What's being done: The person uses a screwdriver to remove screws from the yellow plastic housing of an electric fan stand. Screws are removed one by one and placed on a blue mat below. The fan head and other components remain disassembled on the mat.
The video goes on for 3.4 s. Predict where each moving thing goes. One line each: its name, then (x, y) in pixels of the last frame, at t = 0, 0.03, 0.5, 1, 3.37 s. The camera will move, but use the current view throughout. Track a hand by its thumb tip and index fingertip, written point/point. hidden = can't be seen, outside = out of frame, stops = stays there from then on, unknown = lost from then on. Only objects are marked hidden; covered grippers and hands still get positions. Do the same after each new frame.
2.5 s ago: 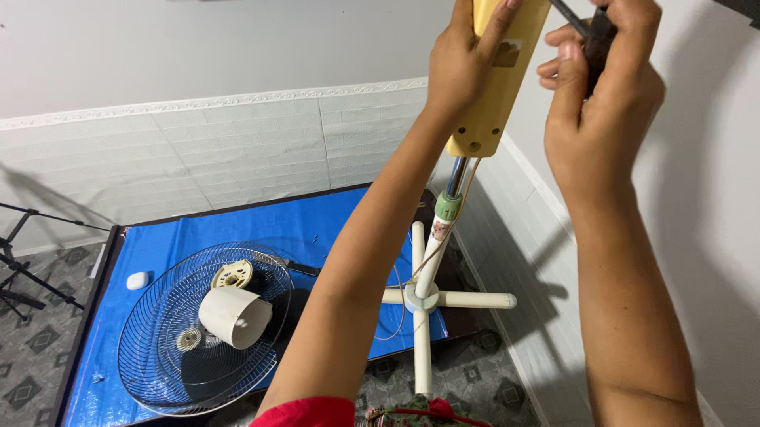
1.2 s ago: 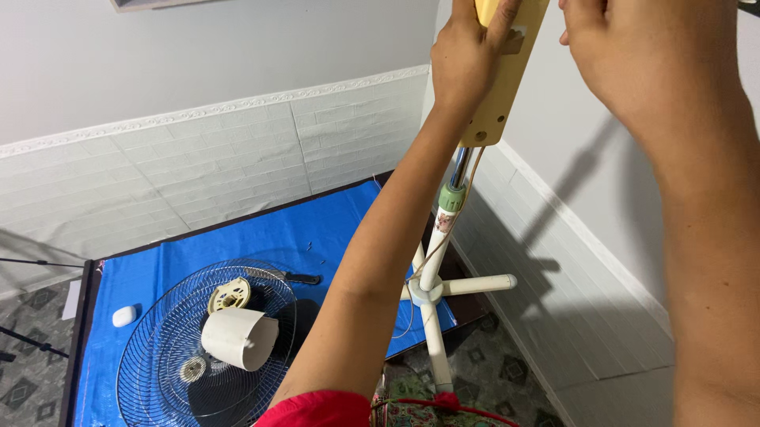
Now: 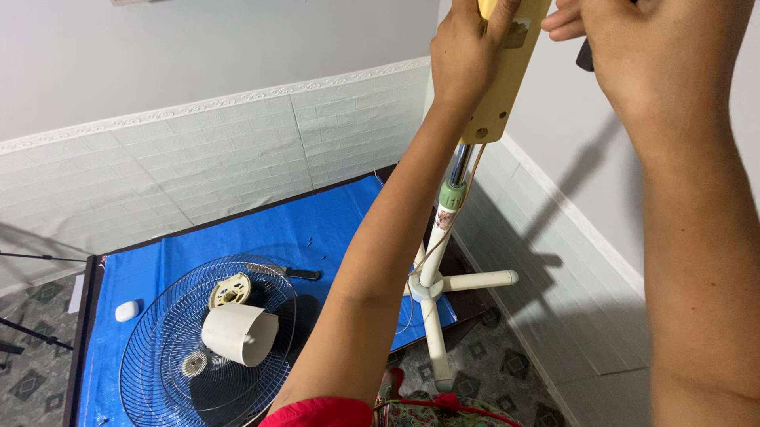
dark T-handle screwdriver: (587, 55) (586, 54) (591, 7) hidden outside
left hand: outside/(490, 11) outside/(490, 12) outside/(487, 5) outside (509, 4)/outside
right hand: outside/(577, 4) outside/(575, 4) outside/(566, 22) outside outside

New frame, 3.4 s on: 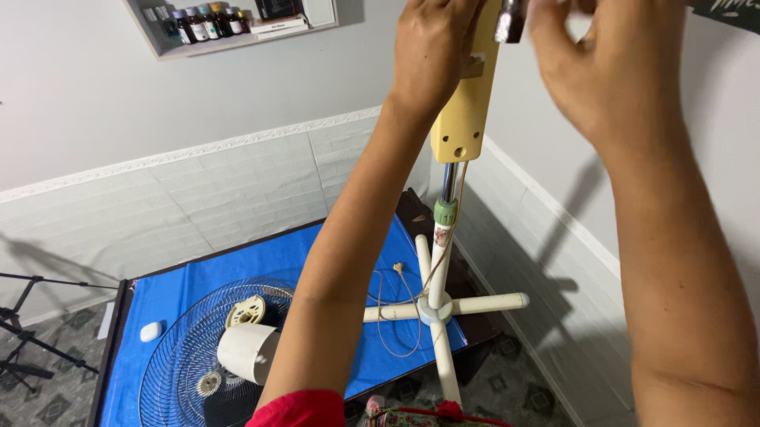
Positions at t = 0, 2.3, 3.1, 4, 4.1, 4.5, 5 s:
dark T-handle screwdriver: (512, 19) (484, 31) (520, 34) outside outside (491, 3) (509, 1)
right hand: (532, 13)/(538, 7) (559, 26)/(555, 43) (565, 35)/(543, 32) (536, 14)/outside (525, 20)/outside (563, 3)/outside (506, 22)/(538, 9)

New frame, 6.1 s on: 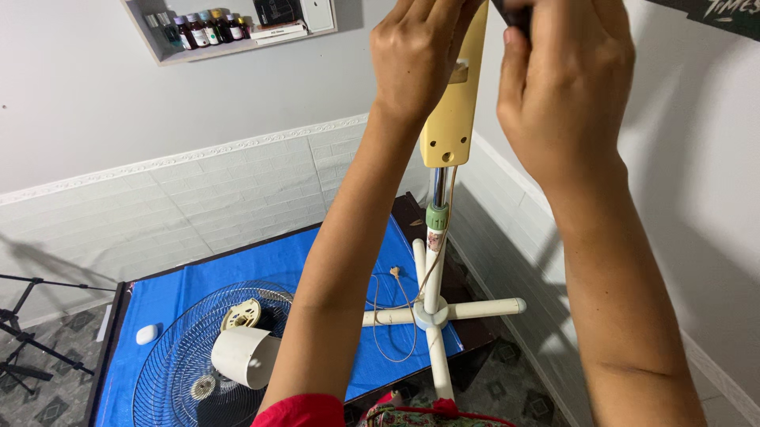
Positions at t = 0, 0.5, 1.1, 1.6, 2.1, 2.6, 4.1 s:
dark T-handle screwdriver: (513, 13) (508, 38) (498, 21) (515, 38) (504, 31) (542, 28) (546, 68)
left hand: outside (479, 17)/outside (429, 21)/(422, 0) (489, 10)/(505, 23) (485, 11)/(502, 21) (498, 11)/(519, 17) (430, 23)/(430, 34)
right hand: (529, 51)/(516, 34) (533, 27)/(493, 15) (512, 35)/(475, 27) (515, 65)/(478, 41) (552, 49)/(527, 22) (535, 52)/(526, 28) (538, 70)/(530, 80)

